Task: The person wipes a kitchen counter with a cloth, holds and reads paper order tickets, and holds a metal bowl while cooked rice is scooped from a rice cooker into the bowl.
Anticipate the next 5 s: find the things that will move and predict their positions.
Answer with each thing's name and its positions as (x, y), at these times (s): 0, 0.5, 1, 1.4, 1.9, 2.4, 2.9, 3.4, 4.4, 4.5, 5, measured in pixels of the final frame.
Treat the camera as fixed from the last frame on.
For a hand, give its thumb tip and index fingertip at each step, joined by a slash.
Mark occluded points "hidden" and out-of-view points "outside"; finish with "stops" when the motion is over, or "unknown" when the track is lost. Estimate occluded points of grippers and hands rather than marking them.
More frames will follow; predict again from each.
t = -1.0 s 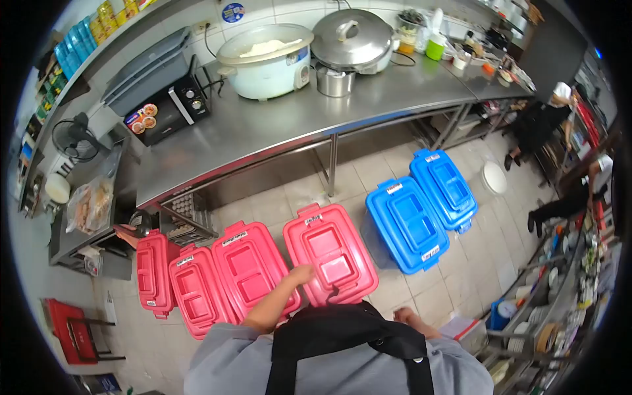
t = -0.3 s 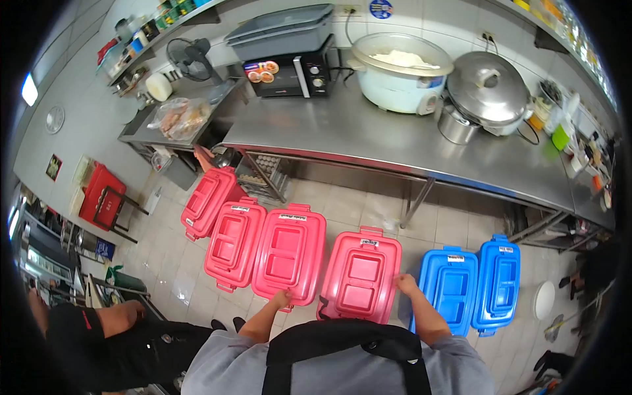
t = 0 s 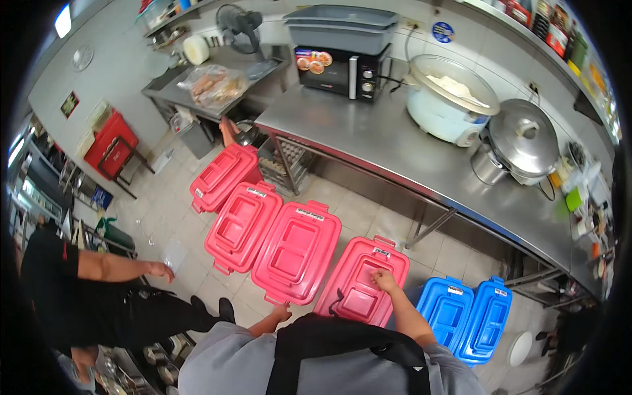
pink lidded bin labeled Sugar: (363, 282) (362, 288) (365, 283) (371, 275) (371, 275) (373, 271) (379, 262) (379, 250) (383, 225) (384, 222) (398, 205)
stainless steel bowl: hidden hidden hidden hidden (238, 206) (238, 206) (238, 206) (255, 229) (286, 209) (303, 203) (370, 142)
left hand: (292, 312)/(291, 304) (302, 295)/(303, 290) (340, 307)/(347, 281) (347, 295)/(353, 270) (329, 306)/(339, 288) (354, 290)/(365, 276) (350, 233)/(334, 223) (273, 239)/(279, 234) (288, 224)/(285, 220) (304, 218)/(300, 214) (374, 150)/(374, 150)
right hand: (372, 274)/(371, 275) (365, 318)/(379, 305) (358, 310)/(386, 299) (368, 299)/(394, 289) (351, 326)/(365, 315) (371, 304)/(385, 284) (386, 290)/(386, 274) (385, 278)/(385, 263) (385, 258)/(390, 241) (383, 256)/(390, 241) (458, 141)/(454, 139)

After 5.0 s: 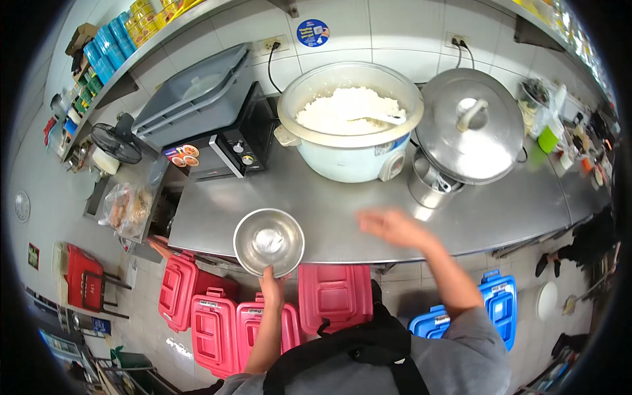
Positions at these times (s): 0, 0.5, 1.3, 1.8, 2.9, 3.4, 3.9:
stainless steel bowl: (269, 243) (289, 205) (284, 166) (275, 150) (325, 92) (302, 102) (299, 107)
white plastic rice paddle: (378, 118) (355, 92) (359, 100) (363, 111) (341, 72) (378, 76) (374, 115)
left hand: (269, 267)/(272, 260) (299, 225)/(300, 221) (301, 178)/(274, 175) (293, 161)/(263, 156) (330, 104)/(320, 101) (306, 113)/(307, 115) (302, 118)/(299, 117)
right hand: (365, 225)/(360, 217) (376, 100)/(377, 95) (379, 105)/(372, 97) (378, 116)/(368, 110) (363, 72)/(351, 66) (390, 75)/(389, 70) (394, 113)/(385, 110)

